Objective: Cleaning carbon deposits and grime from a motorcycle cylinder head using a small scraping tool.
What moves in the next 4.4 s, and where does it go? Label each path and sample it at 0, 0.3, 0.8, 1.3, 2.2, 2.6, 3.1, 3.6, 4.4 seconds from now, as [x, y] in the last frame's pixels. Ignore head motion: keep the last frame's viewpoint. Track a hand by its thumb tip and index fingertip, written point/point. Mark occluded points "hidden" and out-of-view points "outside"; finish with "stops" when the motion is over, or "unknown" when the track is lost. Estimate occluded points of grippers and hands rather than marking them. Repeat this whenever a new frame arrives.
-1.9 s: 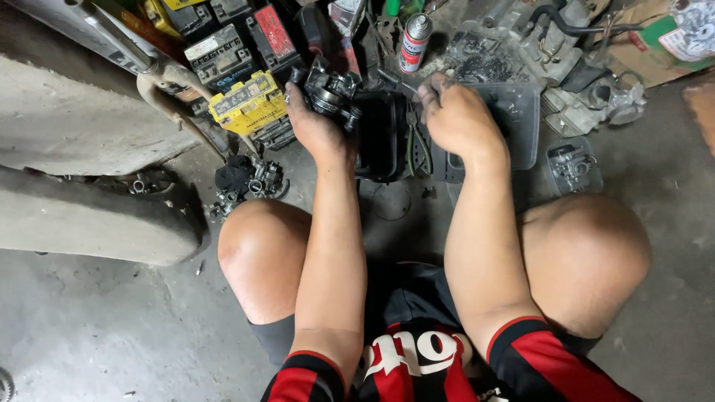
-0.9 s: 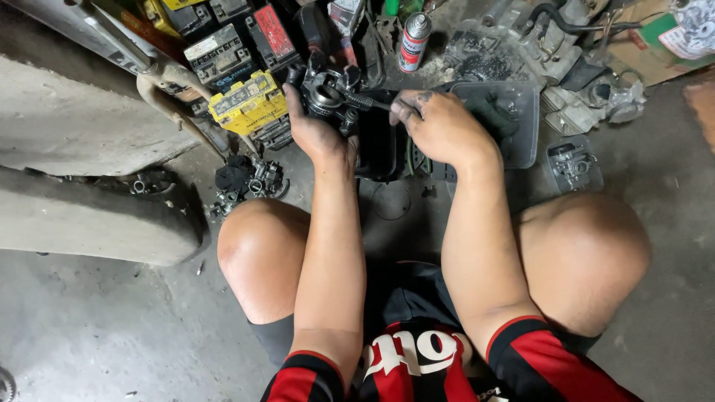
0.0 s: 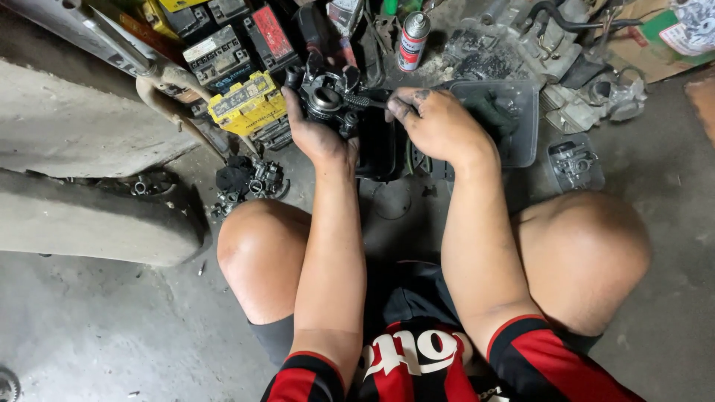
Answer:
black metal motorcycle part: [326, 97] [329, 98] [331, 98] [335, 96] [349, 92] [358, 96] [353, 92] stops
small black-handled wire brush: [372, 103] [362, 110] [370, 106] [360, 110] [378, 97] [375, 90] [373, 93] [376, 89] [379, 95]
left hand: [275, 75]/[310, 69] [275, 71]/[313, 69] [275, 73]/[312, 69] [286, 81]/[321, 85] [317, 87]/[325, 68] [318, 85]/[338, 67] [316, 83]/[325, 69] [326, 80]/[328, 68] [330, 81]/[333, 71]
right hand: [395, 106]/[390, 116] [388, 111]/[384, 120] [392, 105]/[388, 116] [380, 108]/[377, 111] [400, 105]/[407, 111] [397, 100]/[403, 99] [394, 107]/[402, 104] [394, 101]/[400, 96] [397, 108]/[408, 100]

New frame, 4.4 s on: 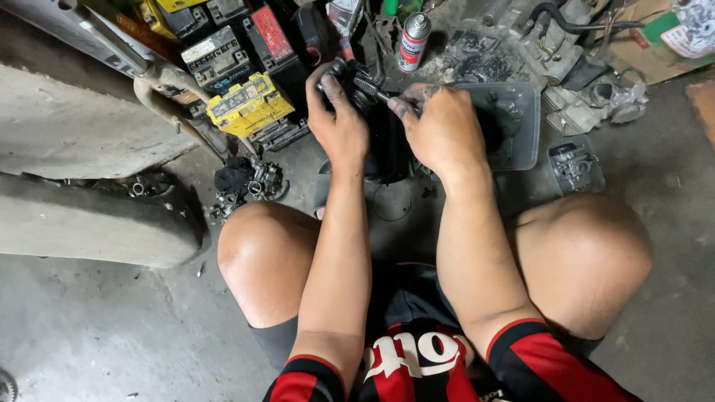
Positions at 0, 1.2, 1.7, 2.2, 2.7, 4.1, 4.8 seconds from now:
black metal motorcycle part: [353, 89] [347, 91] [337, 94] [342, 96] [348, 98] [368, 103] [355, 107]
small black-handled wire brush: [380, 94] hidden hidden [393, 86] [388, 83] [400, 70] [394, 86]
left hand: [331, 79]/[333, 69] [306, 79]/[315, 67] [295, 76]/[292, 71] [298, 83]/[318, 69] [307, 83]/[327, 63] [327, 79]/[348, 67] [314, 81]/[338, 70]
right hand: [399, 106]/[409, 98] [412, 129]/[407, 127] [415, 96]/[423, 105] [416, 92]/[416, 95] [413, 91]/[409, 92] [426, 78]/[424, 81] [420, 93]/[417, 90]

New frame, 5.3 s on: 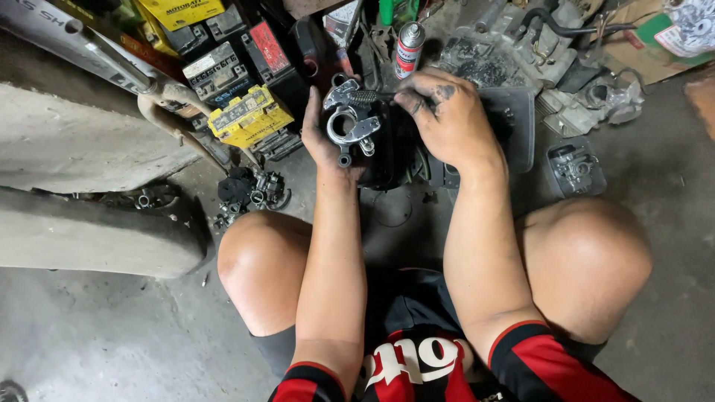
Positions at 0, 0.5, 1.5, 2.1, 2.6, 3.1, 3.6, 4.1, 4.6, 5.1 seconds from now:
black metal motorcycle part: [349, 119] [348, 121] [337, 120] [343, 122] [350, 110] [380, 103] [390, 88] [373, 98] [373, 88] [368, 83]
small black-handled wire brush: [380, 96] [379, 97] [386, 110] [384, 101] [425, 98] [418, 62] [417, 58] [390, 68] [393, 91] [393, 103]
left hand: [312, 91]/[348, 79] [310, 86]/[367, 78] [298, 92]/[347, 72] [303, 90]/[369, 79] [307, 97]/[325, 83] [360, 94]/[359, 80] [322, 84]/[368, 63] [348, 89]/[362, 70] [345, 84]/[351, 64] [341, 80]/[346, 66]
right hand: [401, 99]/[402, 90] [400, 101]/[401, 91] [409, 111]/[409, 98] [407, 104]/[408, 93] [406, 84]/[407, 115] [398, 80]/[412, 118] [376, 113]/[407, 60] [370, 145]/[389, 49] [411, 103]/[408, 85] [410, 113]/[410, 102]

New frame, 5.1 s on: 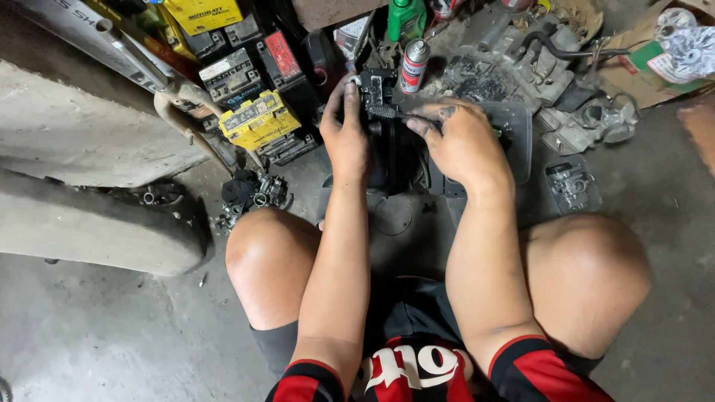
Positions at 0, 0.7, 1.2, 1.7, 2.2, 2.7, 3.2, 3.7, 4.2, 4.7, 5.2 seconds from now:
black metal motorcycle part: [377, 96] [370, 95] [365, 95] [368, 97] [372, 97] [379, 101] [377, 99] [382, 101] [379, 101] [390, 97] [396, 108]
small black-handled wire brush: [400, 115] [399, 121] [400, 122] [405, 125] [405, 121] [410, 114] [409, 110] [406, 110] [408, 99] [415, 93] [420, 100]
left hand: [352, 92]/[356, 79] [340, 81]/[341, 75] [328, 81]/[339, 80] [336, 80]/[347, 83] [339, 81]/[350, 85] [350, 82]/[358, 86] [349, 81]/[359, 90] [353, 81]/[359, 86] [352, 87]/[356, 78] [364, 84]/[368, 69] [374, 95]/[372, 80]
right hand: [416, 125]/[416, 116] [412, 128]/[407, 122] [413, 127]/[406, 120] [416, 128]/[413, 121] [415, 127]/[410, 119] [420, 120]/[417, 115] [412, 117]/[409, 112] [413, 114]/[409, 111] [421, 107]/[416, 100] [426, 103]/[422, 99] [428, 105]/[431, 105]

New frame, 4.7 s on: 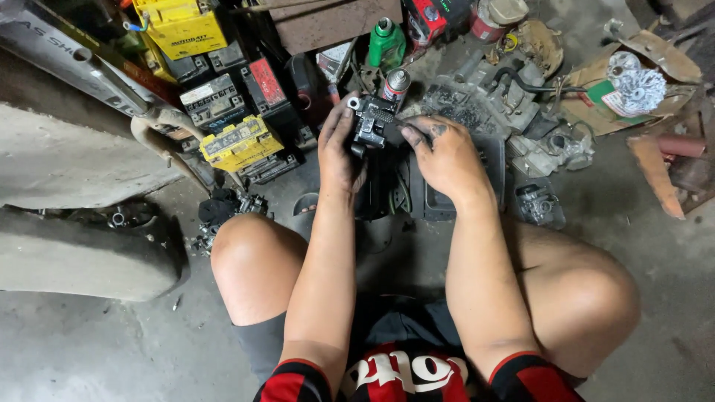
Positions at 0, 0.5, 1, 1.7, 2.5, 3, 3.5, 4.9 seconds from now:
black metal motorcycle part: [372, 123] [378, 133] [369, 143] [371, 143] [363, 145] [370, 150] [363, 149] [373, 158]
small black-handled wire brush: [397, 121] [401, 127] [384, 141] [390, 138] [389, 141] [388, 136] [380, 133] [386, 138]
left hand: [348, 110]/[352, 96] [357, 121]/[356, 106] [350, 132]/[349, 114] [349, 134]/[348, 116] [340, 131]/[342, 116] [351, 137]/[353, 120] [341, 134]/[341, 118] [351, 145]/[356, 129]
right hand: [407, 130]/[403, 126] [409, 132]/[411, 131] [397, 151]/[398, 146] [403, 143]/[407, 142] [404, 150]/[407, 147] [406, 145]/[413, 141] [399, 137]/[404, 142] [398, 139]/[403, 140]

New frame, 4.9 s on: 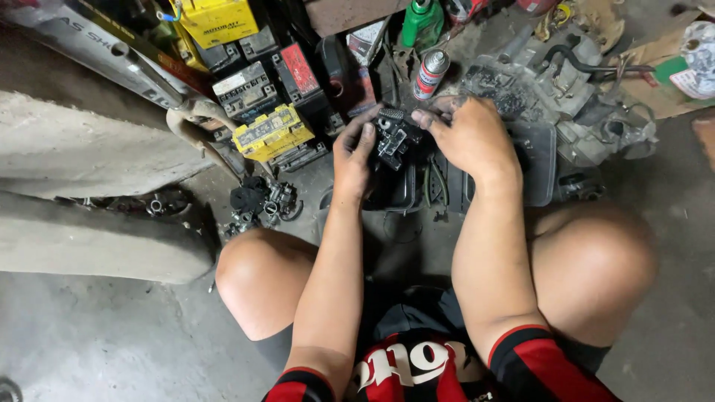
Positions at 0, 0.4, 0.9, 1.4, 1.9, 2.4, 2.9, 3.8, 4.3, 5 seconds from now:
black metal motorcycle part: [395, 138] [394, 135] [393, 133] [388, 131] [392, 125] [401, 113] [411, 120] [404, 131] [387, 98] [359, 122]
small black-handled wire brush: [409, 117] [410, 118] [411, 121] [410, 122] [405, 127] [405, 123] [443, 80] [440, 84] [442, 69] [415, 147]
left hand: [373, 125]/[378, 108] [372, 122]/[378, 105] [370, 114]/[374, 104] [362, 112]/[371, 102] [363, 112]/[378, 96] [369, 106]/[384, 88] [385, 99]/[408, 85] [332, 101]/[378, 79] [361, 78]/[374, 81] [329, 108]/[348, 94]
right hand: [422, 118]/[427, 118] [424, 126]/[425, 126] [427, 123]/[432, 129] [428, 127]/[431, 138] [413, 127]/[419, 130] [416, 124]/[422, 128] [435, 95]/[436, 105] [424, 111]/[425, 114] [411, 102]/[413, 94] [420, 151]/[423, 144]

